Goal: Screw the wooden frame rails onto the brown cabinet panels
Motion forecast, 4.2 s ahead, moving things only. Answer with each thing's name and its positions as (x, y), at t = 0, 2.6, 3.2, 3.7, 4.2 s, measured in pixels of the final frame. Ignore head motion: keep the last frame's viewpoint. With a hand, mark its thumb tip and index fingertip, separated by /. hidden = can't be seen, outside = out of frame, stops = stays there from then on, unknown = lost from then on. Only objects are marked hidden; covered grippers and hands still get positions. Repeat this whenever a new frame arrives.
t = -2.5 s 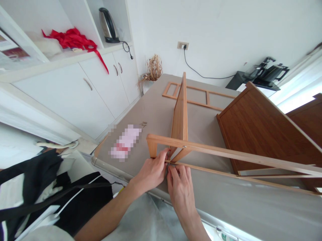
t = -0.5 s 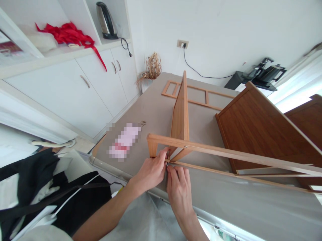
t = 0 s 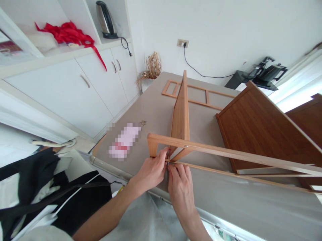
left hand: (163, 163)/(169, 151) (164, 163)/(168, 155) stops

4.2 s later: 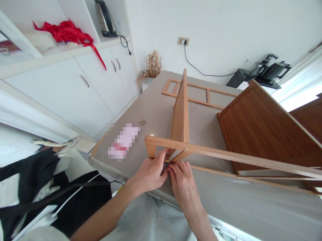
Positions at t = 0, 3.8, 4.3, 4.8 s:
wooden shelf unit with brown panels: (247, 137) hidden (234, 135) hidden
right hand: (173, 169)/(167, 170) (173, 174)/(167, 172) (175, 176)/(168, 174) (171, 173)/(166, 168)

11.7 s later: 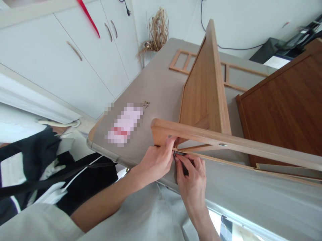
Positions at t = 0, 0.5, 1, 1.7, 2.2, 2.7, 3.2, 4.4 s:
wooden shelf unit with brown panels: (267, 120) (271, 119) (269, 120) (274, 122) (274, 123) (274, 124) (277, 117) hidden
small metal hex key: (178, 154) (178, 154) (178, 155) (184, 160) (206, 167) (291, 201) outside hidden
right hand: (179, 159)/(177, 156) (179, 160)/(176, 157) (179, 161)/(176, 158) (184, 165)/(182, 162) (209, 174)/(207, 170) (299, 209)/(294, 196) outside unknown

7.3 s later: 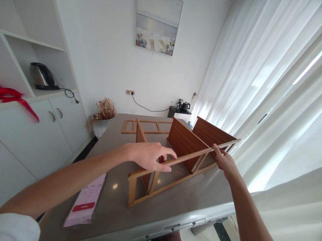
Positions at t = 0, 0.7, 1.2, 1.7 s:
left hand: (172, 172)/(177, 161) (221, 205)/(207, 179) (167, 127)/(165, 126) unknown

